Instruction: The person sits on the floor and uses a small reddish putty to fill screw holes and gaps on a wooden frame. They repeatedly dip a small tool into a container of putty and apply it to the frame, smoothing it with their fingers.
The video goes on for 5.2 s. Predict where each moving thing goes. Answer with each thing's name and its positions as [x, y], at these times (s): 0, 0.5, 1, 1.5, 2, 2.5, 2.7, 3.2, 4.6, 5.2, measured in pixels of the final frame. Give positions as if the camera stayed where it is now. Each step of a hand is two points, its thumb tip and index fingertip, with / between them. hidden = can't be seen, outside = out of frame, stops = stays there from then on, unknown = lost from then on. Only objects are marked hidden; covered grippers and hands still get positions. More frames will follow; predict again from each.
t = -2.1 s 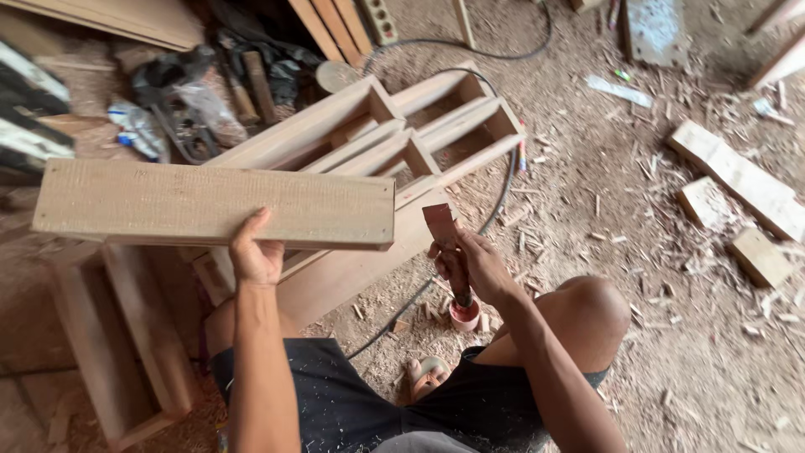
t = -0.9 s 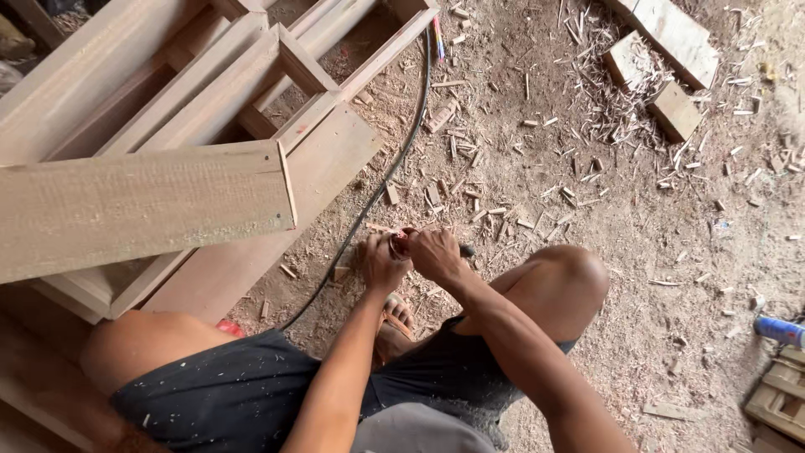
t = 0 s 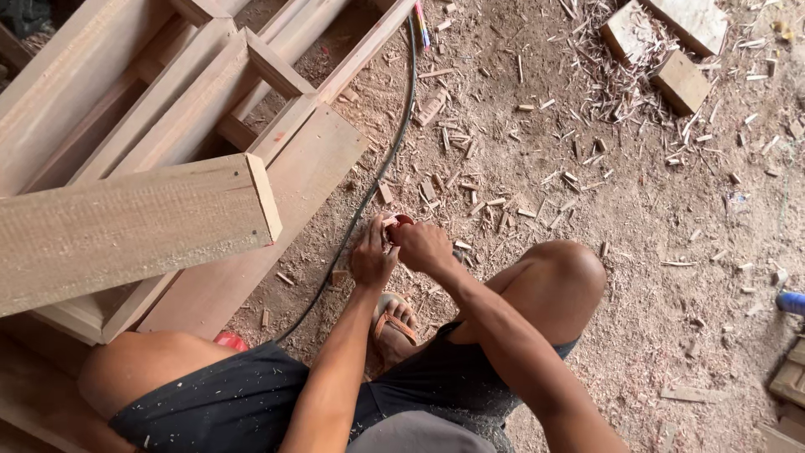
long rectangular wooden box frame: [82, 240] [82, 240] [82, 240] [66, 214] [75, 213] [103, 196] [117, 188] [121, 188] [123, 196] [124, 196]
putty knife with dark handle: [428, 242] [410, 235] [376, 193] [345, 176] [366, 158] [390, 122] [405, 117] [393, 138] [394, 129] [392, 143]
small cup of reddish putty: [398, 229] [388, 223] [407, 217] [435, 207] stops
left hand: [406, 222]/[382, 184] [394, 212]/[375, 180] [382, 258]/[373, 251] [188, 121]/[185, 128] [199, 127]/[201, 144] [223, 117]/[226, 132] [237, 107]/[239, 131] [253, 107]/[251, 128] stops
right hand: [407, 234]/[403, 246] [398, 227]/[396, 239] [383, 201]/[372, 206] [334, 182]/[319, 148] [356, 169]/[344, 142] [343, 136]/[361, 138] [372, 137]/[377, 132] [378, 148]/[360, 114] [379, 134]/[364, 106] [383, 154]/[368, 127]

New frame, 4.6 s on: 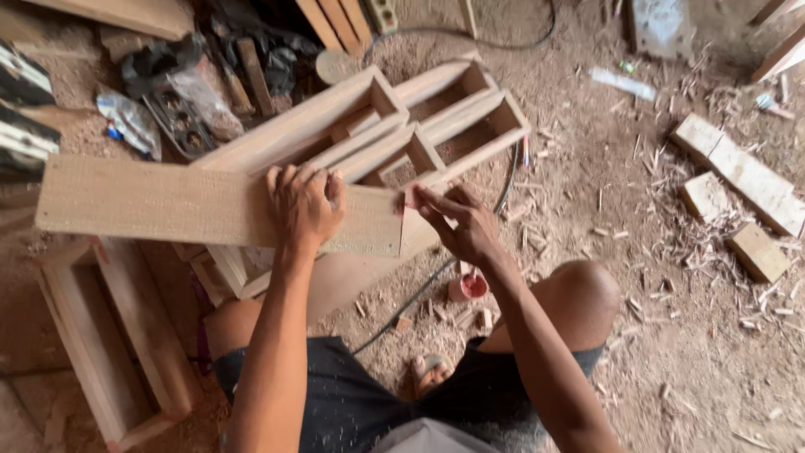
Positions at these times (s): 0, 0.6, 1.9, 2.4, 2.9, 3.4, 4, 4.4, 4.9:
long rectangular wooden box frame: [221, 208] [224, 208] [224, 208] [222, 210] [220, 211] [218, 210] [236, 204] [268, 195] [289, 188]
putty knife with dark handle: [438, 214] [434, 225] [432, 255] [435, 256] [427, 273] [430, 278] [488, 210] [502, 186] [518, 195]
left hand: [337, 170]/[329, 186] [338, 170]/[331, 182] [343, 171]/[335, 184] [341, 174]/[333, 187] [341, 175]/[333, 185] [341, 173]/[332, 185] [354, 168]/[348, 180] [386, 161]/[380, 170] [406, 157]/[400, 164]
right hand: [425, 215]/[419, 190] [423, 231]/[418, 208] [420, 251]/[416, 224] [417, 256]/[416, 227] [413, 264]/[410, 239] [412, 267]/[411, 241] [440, 195]/[434, 195] [460, 182]/[458, 187] [484, 182]/[482, 188]

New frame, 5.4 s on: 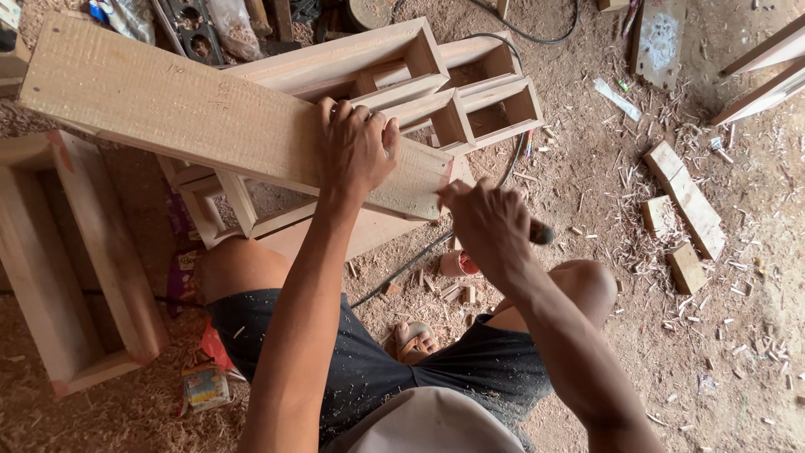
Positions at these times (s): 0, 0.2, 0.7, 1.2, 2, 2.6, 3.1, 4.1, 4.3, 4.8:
long rectangular wooden box frame: [239, 126] [242, 124] [248, 128] [251, 134] [263, 139] [273, 140] [272, 144] [291, 146] [291, 147] [286, 151]
putty knife with dark handle: [496, 215] [506, 235] [525, 197] [502, 180] [486, 185] [482, 237] [434, 243] [497, 249] [482, 230] [470, 214]
left hand: [394, 118]/[379, 126] [396, 119]/[381, 128] [394, 119]/[380, 132] [389, 124]/[373, 138] [385, 130]/[368, 145] [393, 131]/[376, 142] [384, 132]/[367, 146] [398, 134]/[383, 146] [395, 134]/[381, 146] [382, 135]/[366, 148]
right hand: [459, 194]/[455, 192] [471, 222]/[467, 220] [476, 179]/[474, 187] [469, 171]/[472, 182] [459, 168]/[459, 177] [466, 226]/[455, 205] [429, 235]/[424, 217] [463, 233]/[452, 226] [477, 216]/[459, 206] [456, 201]/[440, 194]

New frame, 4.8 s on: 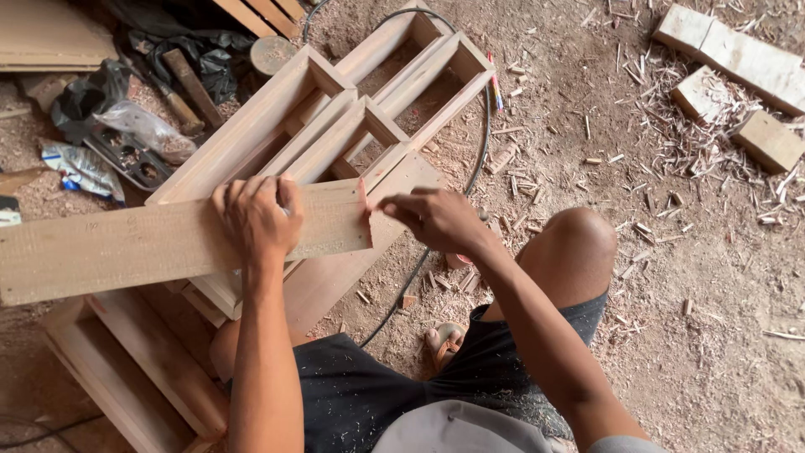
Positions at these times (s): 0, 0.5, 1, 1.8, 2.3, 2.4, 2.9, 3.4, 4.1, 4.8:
long rectangular wooden box frame: [180, 240] [186, 242] [203, 247] [251, 263] [265, 283] [264, 291] [289, 292] [266, 202] [300, 226] [290, 221]
putty knife with dark handle: [421, 218] [450, 251] [424, 205] [416, 210] [456, 195] [474, 191] [507, 189] [512, 194] [505, 209] [455, 234]
left hand: [281, 174]/[281, 191] [276, 180]/[276, 193] [267, 190]/[262, 196] [299, 242]/[303, 256] [291, 276]/[216, 315] [289, 289]/[218, 341] [307, 305]/[269, 304] [299, 229]/[252, 213] [307, 247]/[274, 243] [396, 176]/[386, 197]
right hand: [392, 212]/[381, 207] [415, 250]/[397, 249] [435, 175]/[413, 199] [435, 178]/[408, 195] [474, 160]/[444, 168] [494, 157]/[462, 162] [530, 157]/[499, 158] [534, 165]/[506, 172] [515, 184]/[497, 199] [450, 231]/[450, 210]

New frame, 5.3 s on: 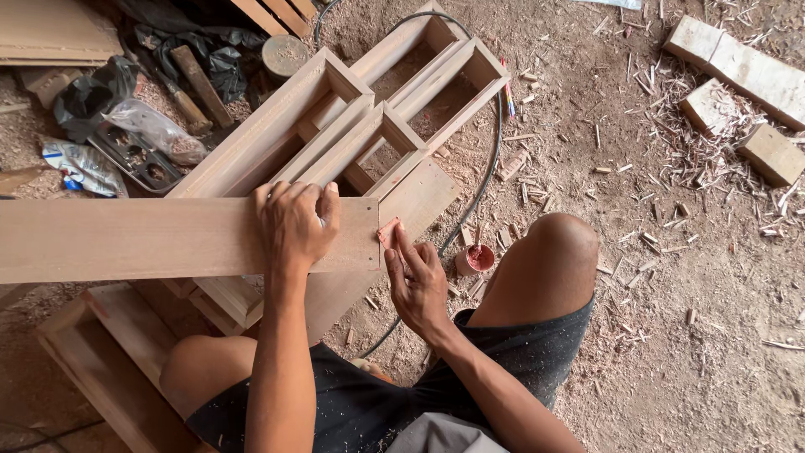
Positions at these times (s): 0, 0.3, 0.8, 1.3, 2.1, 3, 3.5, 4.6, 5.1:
long rectangular wooden box frame: [182, 238] [182, 237] [181, 240] [178, 242] [165, 248] [170, 255] stops
putty knife with dark handle: [401, 254] [396, 259] [382, 274] [407, 255] [405, 241] [399, 224] [399, 219] [397, 215] [394, 226]
left hand: [330, 184]/[322, 210] [329, 184]/[321, 210] [326, 185]/[316, 210] [322, 187]/[313, 208] [318, 192]/[310, 216] [314, 198]/[306, 219] stops
right hand: [390, 255]/[397, 226] [383, 261]/[387, 234] [374, 275]/[367, 254] [393, 257]/[386, 232] [390, 247]/[378, 226] [385, 230]/[369, 211] [383, 227]/[369, 205] [380, 220]/[367, 199] [382, 231]/[369, 209]

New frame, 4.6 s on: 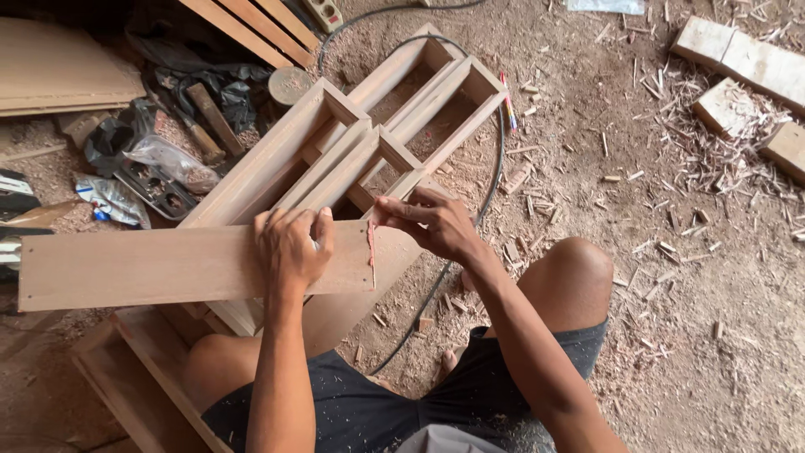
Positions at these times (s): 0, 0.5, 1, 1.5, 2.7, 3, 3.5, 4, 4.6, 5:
long rectangular wooden box frame: [196, 264] [197, 264] [198, 262] [199, 262] [199, 256] [208, 250] [223, 239] [227, 239] [227, 245] [228, 246]
putty knife with dark handle: [405, 221] [403, 232] [404, 239] [410, 233] [459, 207] [456, 198] [468, 230] [474, 252] [416, 276] [424, 270]
left hand: [324, 209]/[317, 234] [327, 208]/[320, 232] [328, 206]/[320, 232] [330, 207]/[323, 232] [341, 199]/[335, 221] [352, 194]/[348, 220] [367, 186]/[364, 207] [368, 186]/[365, 209] [355, 191]/[349, 206] [353, 194]/[346, 209]
right hand: [390, 227]/[376, 208] [392, 237]/[379, 217] [394, 245]/[381, 228] [399, 237]/[388, 218] [431, 214]/[415, 202] [420, 207]/[416, 197] [436, 233]/[432, 217] [456, 255]/[442, 231] [411, 275]/[403, 247] [418, 262]/[415, 238]

